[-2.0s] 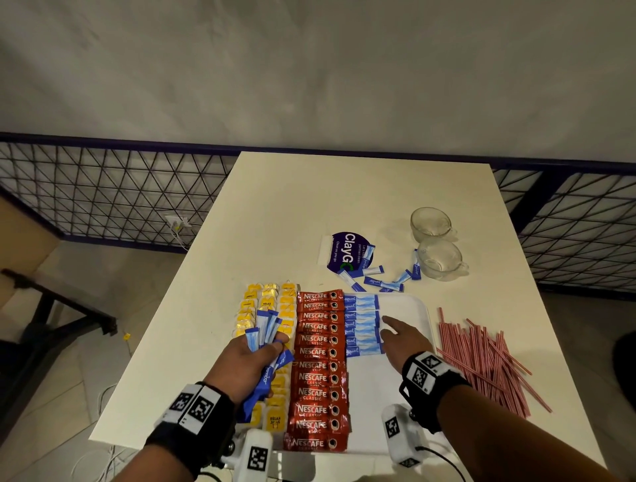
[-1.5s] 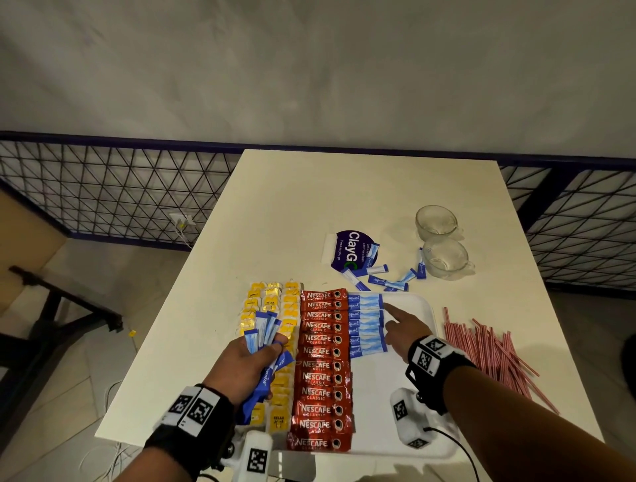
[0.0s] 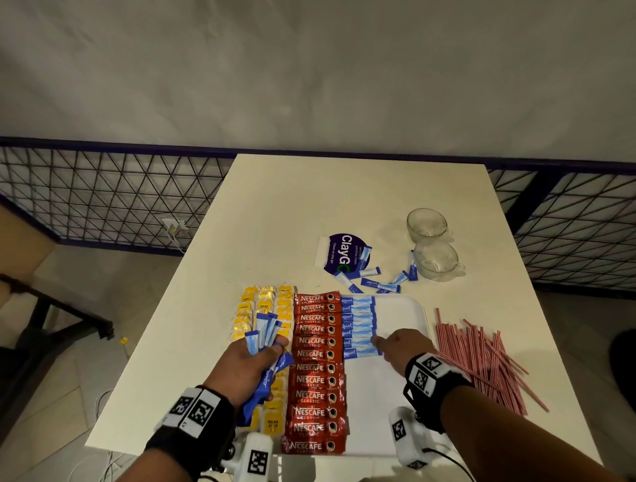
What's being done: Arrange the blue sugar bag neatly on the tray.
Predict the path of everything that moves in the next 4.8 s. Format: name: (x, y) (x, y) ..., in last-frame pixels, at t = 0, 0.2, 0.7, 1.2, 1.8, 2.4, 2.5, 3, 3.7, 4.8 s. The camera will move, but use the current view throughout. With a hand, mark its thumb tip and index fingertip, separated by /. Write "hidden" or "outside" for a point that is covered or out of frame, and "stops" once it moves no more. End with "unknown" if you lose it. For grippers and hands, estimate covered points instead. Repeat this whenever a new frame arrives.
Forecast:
bunch of blue sugar sachets: (262, 355) (259, 358) (259, 357) (259, 357) (256, 358) (263, 357) (261, 357) (259, 358) (303, 357) (269, 369)
blue sugar sachet: hidden hidden hidden hidden hidden hidden hidden hidden (342, 323) (362, 363)
left hand: (280, 345)/(287, 343) (275, 348)/(281, 346) (274, 347)/(281, 344) (273, 348)/(281, 345) (270, 349)/(277, 346) (277, 348)/(284, 347) (276, 348)/(283, 347) (275, 349)/(281, 347) (320, 338)/(307, 360) (286, 348)/(289, 354)
right hand: (372, 335)/(387, 353) (371, 333)/(384, 349) (372, 333)/(384, 348) (370, 338)/(385, 353) (367, 339)/(386, 347) (349, 347)/(342, 333) (347, 348)/(340, 335) (343, 342)/(345, 327) (368, 313)/(365, 316) (384, 364)/(379, 365)

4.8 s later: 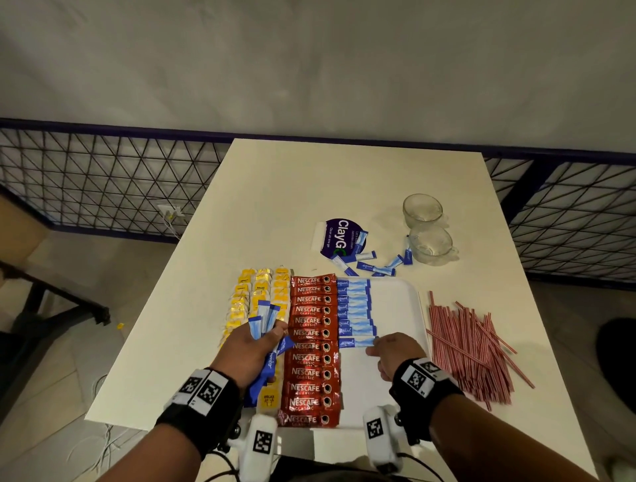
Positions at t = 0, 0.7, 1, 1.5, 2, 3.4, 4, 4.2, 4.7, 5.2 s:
bunch of blue sugar sachets: (265, 345) (261, 347) (261, 346) (262, 345) (311, 343) (250, 375) (247, 375) (248, 374) (258, 371) (314, 372)
blue sugar sachet: hidden hidden hidden hidden (326, 317) (360, 354) stops
left hand: (283, 325)/(286, 331) (279, 329)/(280, 338) (279, 327)/(278, 339) (280, 325)/(281, 335) (331, 330)/(320, 346) (270, 356)/(275, 363) (266, 358)/(271, 365) (268, 357)/(272, 362) (278, 353)/(284, 358) (336, 352)/(330, 370)
right hand: (378, 344)/(373, 344) (371, 343)/(370, 344) (369, 345)/(368, 346) (369, 342)/(367, 347) (332, 302)/(331, 305) (381, 352)/(377, 360) (377, 348)/(379, 356) (377, 349)/(378, 354) (374, 329)/(381, 346) (354, 310)/(356, 317)

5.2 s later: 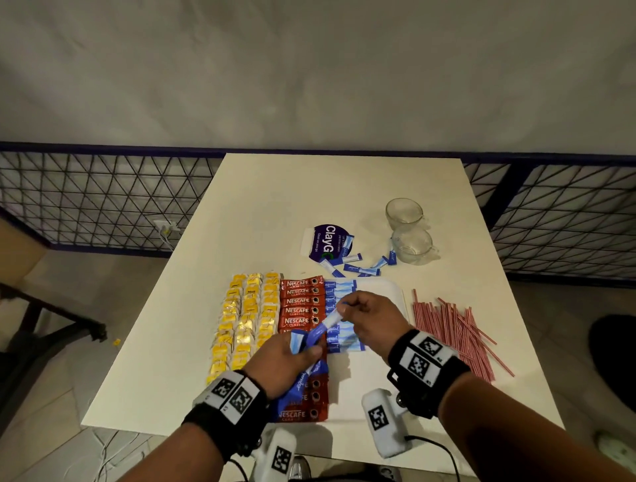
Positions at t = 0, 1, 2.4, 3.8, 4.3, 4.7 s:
bunch of blue sugar sachets: (300, 364) (289, 349) (255, 366) (277, 356) (276, 334) (300, 312)
blue sugar sachet: (324, 326) (334, 323) (346, 358) stops
blue sugar sachet: hidden hidden hidden (310, 341) (330, 301) (320, 304)
left hand: (321, 344)/(315, 361) (305, 318)/(302, 341) (275, 340)/(277, 353) (294, 325)/(299, 338) (293, 309)/(292, 303) (321, 316)/(312, 319)
right hand: (338, 305)/(339, 311) (355, 322)/(357, 319) (360, 351)/(366, 363) (328, 328)/(327, 332) (350, 289)/(352, 293) (320, 292)/(322, 299)

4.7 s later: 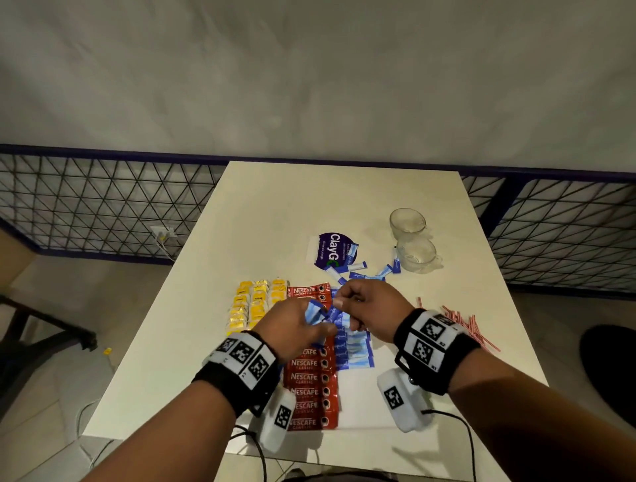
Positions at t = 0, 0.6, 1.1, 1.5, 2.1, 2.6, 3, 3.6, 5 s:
bunch of blue sugar sachets: (313, 318) (268, 335) (290, 361) (281, 360) (198, 369) (196, 372) (196, 373) (197, 372) (273, 342)
blue sugar sachet: (333, 310) (318, 312) (333, 335) (339, 343) (359, 377) (357, 374) (357, 373) (355, 374) (357, 381)
left hand: (334, 323)/(324, 325) (293, 301)/(295, 318) (310, 327)/(316, 348) (300, 333)/(303, 346) (214, 365)/(205, 387) (214, 368)/(208, 391) (214, 368)/(209, 391) (214, 368)/(210, 390) (278, 305)/(285, 319)
right hand: (333, 299)/(336, 305) (332, 318)/(329, 325) (379, 343)/(378, 347) (366, 349)/(365, 352) (389, 383)/(381, 385) (376, 375)/(379, 382) (375, 369)/(380, 377) (375, 372)/(377, 378) (349, 357)/(347, 360)

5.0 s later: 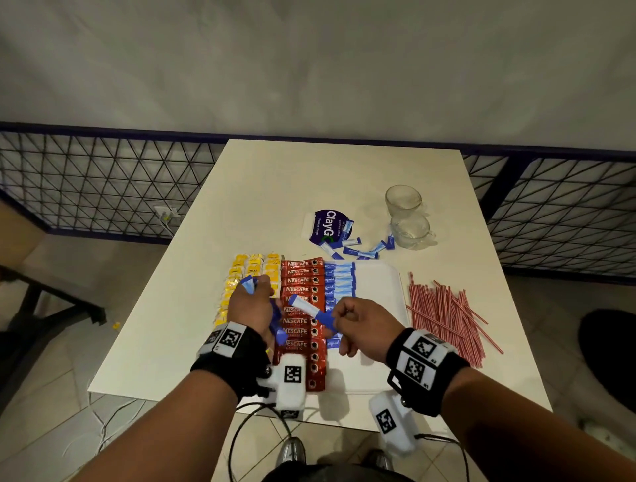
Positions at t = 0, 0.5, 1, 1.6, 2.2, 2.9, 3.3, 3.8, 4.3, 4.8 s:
bunch of blue sugar sachets: (263, 308) (290, 312) (291, 307) (293, 301) (195, 330) (190, 343) (192, 341) (190, 342) (297, 326) (298, 314)
blue sugar sachet: (314, 312) (325, 292) (331, 303) (335, 292) (352, 353) (345, 353) stops
blue sugar sachet: hidden hidden hidden hidden hidden hidden hidden hidden (304, 313) (336, 307)
left hand: (269, 273)/(275, 287) (319, 303)/(317, 300) (335, 303)/(336, 290) (317, 288)/(315, 299) (213, 326)/(214, 341) (206, 342)/(200, 354) (207, 340)/(202, 350) (206, 338)/(203, 352) (319, 323)/(312, 333) (318, 306)/(318, 312)
right hand: (335, 322)/(333, 324) (344, 307)/(345, 309) (340, 287)/(329, 298) (354, 289)/(353, 296) (379, 357)/(375, 355) (363, 351)/(364, 355) (361, 352)/(368, 361) (359, 344)/(370, 359) (304, 314)/(305, 312) (351, 296)/(353, 303)

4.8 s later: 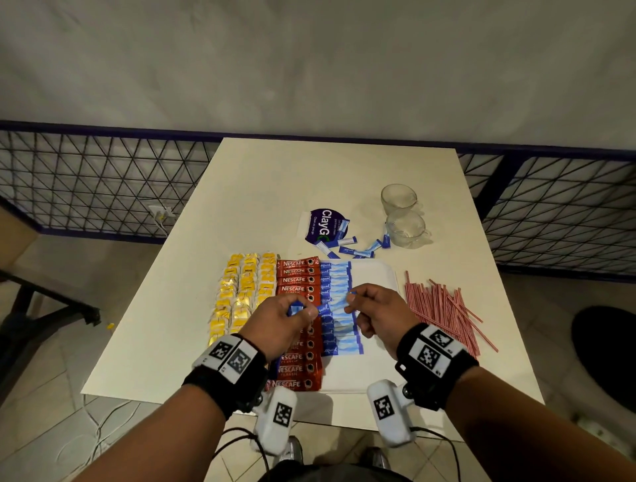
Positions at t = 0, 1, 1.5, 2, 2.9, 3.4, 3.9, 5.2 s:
bunch of blue sugar sachets: (293, 314) (184, 348) (188, 350) (184, 346) (244, 281) (265, 304) (286, 302) (184, 340)
blue sugar sachet: (331, 307) (341, 361) (340, 361) (338, 360) stops
blue sugar sachet: hidden hidden hidden hidden (298, 317) (308, 298) (315, 311) (340, 371)
left hand: (313, 306)/(313, 312) (198, 341)/(195, 349) (201, 341)/(197, 350) (198, 336)/(196, 345) (251, 262)/(263, 276) (285, 290)/(285, 296) (308, 295)/(307, 301) (199, 334)/(190, 342)
right hand: (347, 295)/(348, 302) (355, 356)/(366, 362) (355, 357)/(361, 364) (355, 347)/(369, 366) (314, 329)/(314, 332) (318, 303)/(321, 304) (323, 307)/(319, 308) (354, 364)/(376, 377)

